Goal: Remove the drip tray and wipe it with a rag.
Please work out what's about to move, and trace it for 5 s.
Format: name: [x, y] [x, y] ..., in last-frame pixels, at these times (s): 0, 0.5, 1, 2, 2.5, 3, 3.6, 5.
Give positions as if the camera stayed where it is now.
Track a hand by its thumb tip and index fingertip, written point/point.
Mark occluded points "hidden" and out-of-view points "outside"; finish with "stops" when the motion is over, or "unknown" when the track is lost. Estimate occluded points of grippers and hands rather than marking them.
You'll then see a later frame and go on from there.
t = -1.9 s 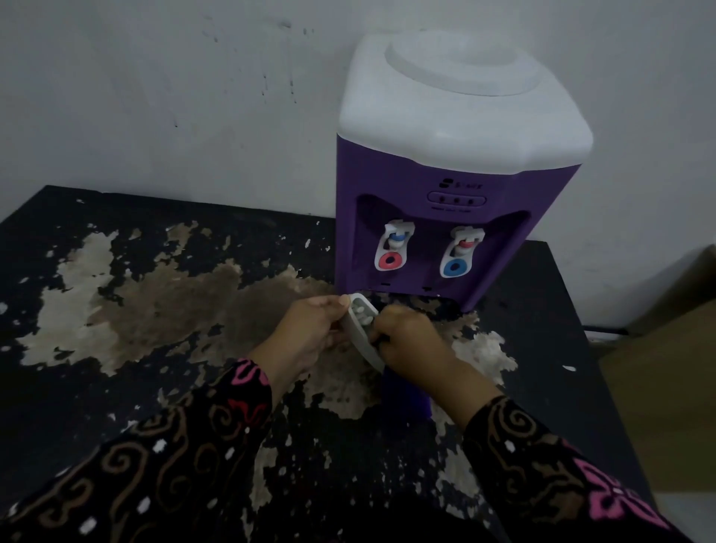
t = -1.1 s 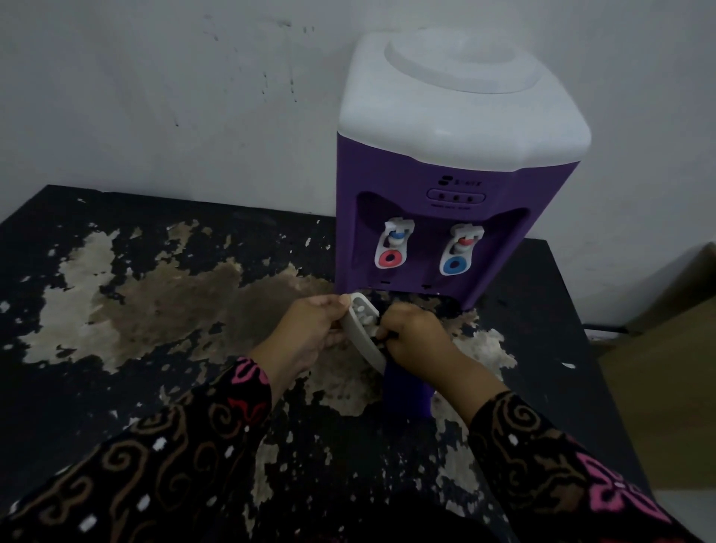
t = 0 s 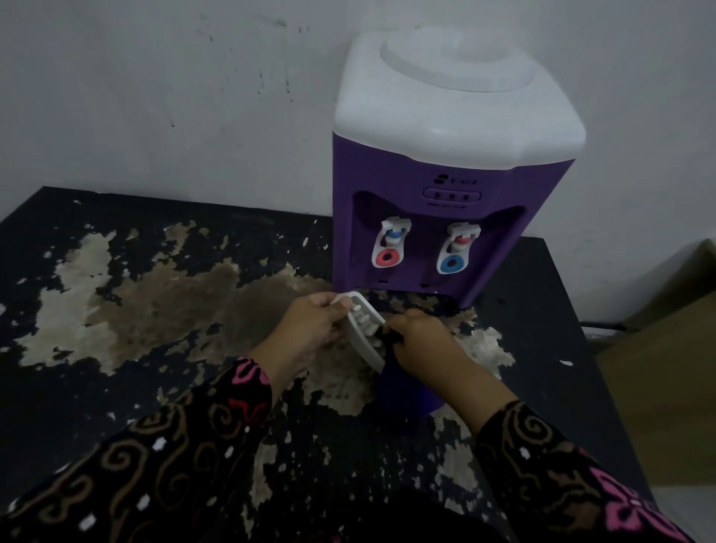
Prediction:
purple rag: [405, 389] [405, 398] [409, 390] [406, 399] [401, 410] [426, 382] [411, 400] [421, 395]
left hand: [348, 297]/[356, 301] [351, 294]/[358, 297] [349, 295]/[357, 299] [346, 299]/[354, 305] [347, 299]/[355, 306] [335, 296]/[344, 301] stops
right hand: [397, 332]/[382, 320] [394, 339]/[385, 331] [399, 336]/[390, 334] [393, 344]/[383, 342] [383, 351]/[377, 350] [422, 326]/[404, 321] [394, 341]/[388, 342] [414, 341]/[398, 336]

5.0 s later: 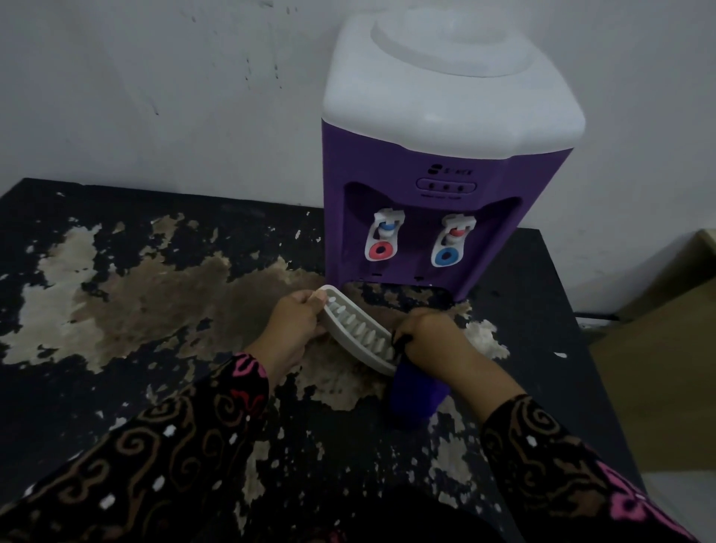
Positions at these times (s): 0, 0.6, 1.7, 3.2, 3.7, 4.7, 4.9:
purple rag: [415, 390] [410, 396] [403, 411] [412, 391] [409, 407] [406, 397] [405, 402]
left hand: [321, 291]/[332, 297] [320, 291]/[331, 299] [319, 294]/[329, 301] [310, 293]/[321, 299] [309, 293]/[317, 302] [316, 296]/[325, 296] [320, 295]/[330, 296]
right hand: [407, 335]/[392, 331] [397, 337]/[389, 334] [379, 354]/[375, 353] [403, 329]/[400, 329] [389, 349]/[381, 345] [380, 335]/[384, 318] [381, 336]/[392, 334]

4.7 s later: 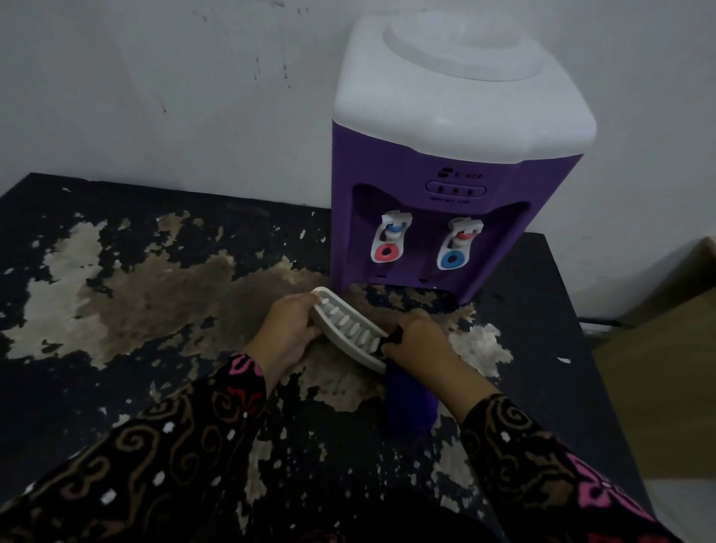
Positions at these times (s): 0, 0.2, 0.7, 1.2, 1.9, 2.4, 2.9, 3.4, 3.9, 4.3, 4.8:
purple rag: [409, 400] [408, 404] [405, 405] [405, 402] [404, 408] [402, 408] [399, 406] [392, 383] [394, 392] stops
right hand: [385, 337]/[389, 319] [385, 338]/[396, 336] [380, 348]/[385, 349] [389, 346]/[391, 348] [384, 335]/[386, 333] [378, 335]/[382, 332] [386, 347]/[387, 348] [401, 325]/[404, 331] [393, 330]/[392, 336] [390, 337]/[389, 340] [395, 335]/[400, 341]

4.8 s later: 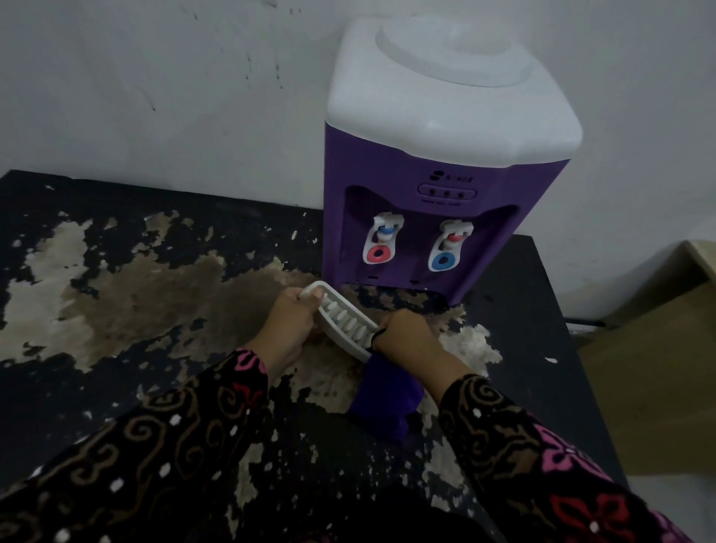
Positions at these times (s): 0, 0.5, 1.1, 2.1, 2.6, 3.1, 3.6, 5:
purple rag: [386, 392] [383, 393] [393, 396] [375, 393] [369, 386] [394, 386] [387, 394] [381, 402]
left hand: [318, 285]/[326, 292] [318, 284]/[325, 289] [316, 290]/[329, 303] [320, 291]/[317, 297] [321, 295]/[320, 299] [321, 304]/[321, 306] [317, 294]/[322, 296] [327, 285]/[330, 287]
right hand: [386, 335]/[391, 342] [384, 332]/[382, 335] [397, 338]/[406, 353] [371, 332]/[367, 315] [368, 326]/[362, 303] [405, 332]/[403, 336] [406, 347]/[390, 343] [387, 337]/[385, 330]

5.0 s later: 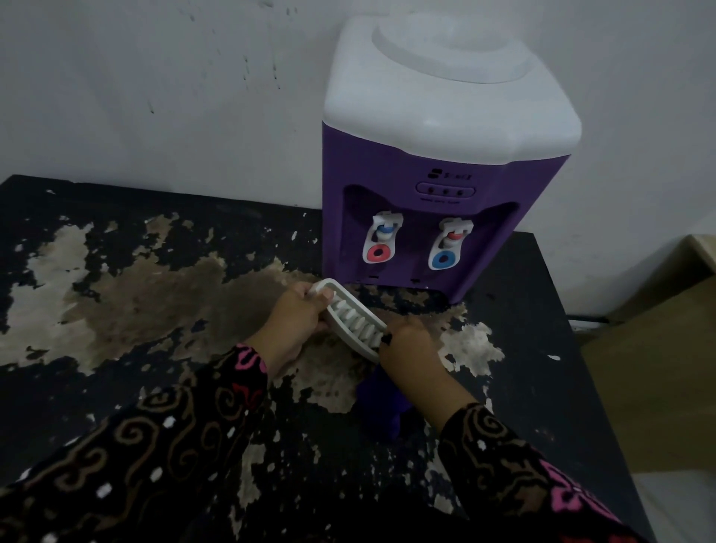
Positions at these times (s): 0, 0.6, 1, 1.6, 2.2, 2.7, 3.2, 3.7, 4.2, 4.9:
white plastic drip tray: [356, 321] [357, 319] [363, 320] [373, 321] [375, 320] [375, 321] [378, 318] [383, 317] [377, 319] [377, 319]
purple rag: [383, 402] [388, 389] [386, 392] [368, 396] [370, 396] [363, 399] [366, 396] [368, 397] stops
left hand: [328, 285]/[330, 287] [332, 307]/[328, 297] [335, 307]/[331, 299] [343, 314]/[340, 313] [352, 321]/[342, 318] [344, 315]/[350, 316] [340, 306]/[350, 314] [342, 310]/[356, 318] [336, 308]/[349, 317] [336, 307]/[342, 318]
right hand: [388, 336]/[387, 329] [396, 330]/[403, 327] [397, 336]/[400, 336] [369, 331]/[372, 336] [377, 332]/[382, 345] [365, 332]/[372, 342] [367, 328]/[376, 334] [363, 331]/[365, 330] [365, 329]/[369, 329] [357, 332]/[357, 328]

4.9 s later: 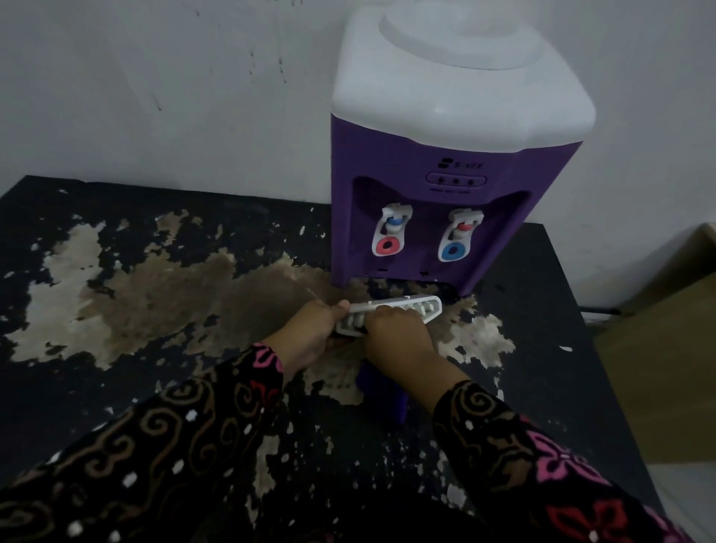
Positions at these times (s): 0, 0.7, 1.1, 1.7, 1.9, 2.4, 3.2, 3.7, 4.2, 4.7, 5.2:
purple rag: [383, 391] [386, 391] [382, 393] [385, 389] [381, 390] [395, 387] [385, 384] [379, 382] [383, 376] [381, 375] [383, 381]
left hand: [346, 300]/[352, 312] [342, 303]/[350, 314] [345, 302]/[354, 312] [345, 299]/[355, 309] [343, 299]/[352, 308] [338, 299]/[342, 302] [335, 298]/[339, 304] [335, 299]/[338, 305] [337, 297]/[339, 301] [339, 296]/[342, 302] [335, 302]/[339, 308]
right hand: [367, 324]/[367, 320] [382, 324]/[382, 327] [367, 324]/[367, 323] [385, 318]/[385, 321] [367, 323]/[371, 323] [408, 324]/[410, 336] [369, 324]/[374, 329] [374, 320]/[373, 322] [376, 311]/[385, 311] [377, 309]/[379, 310] [369, 328]/[371, 324]

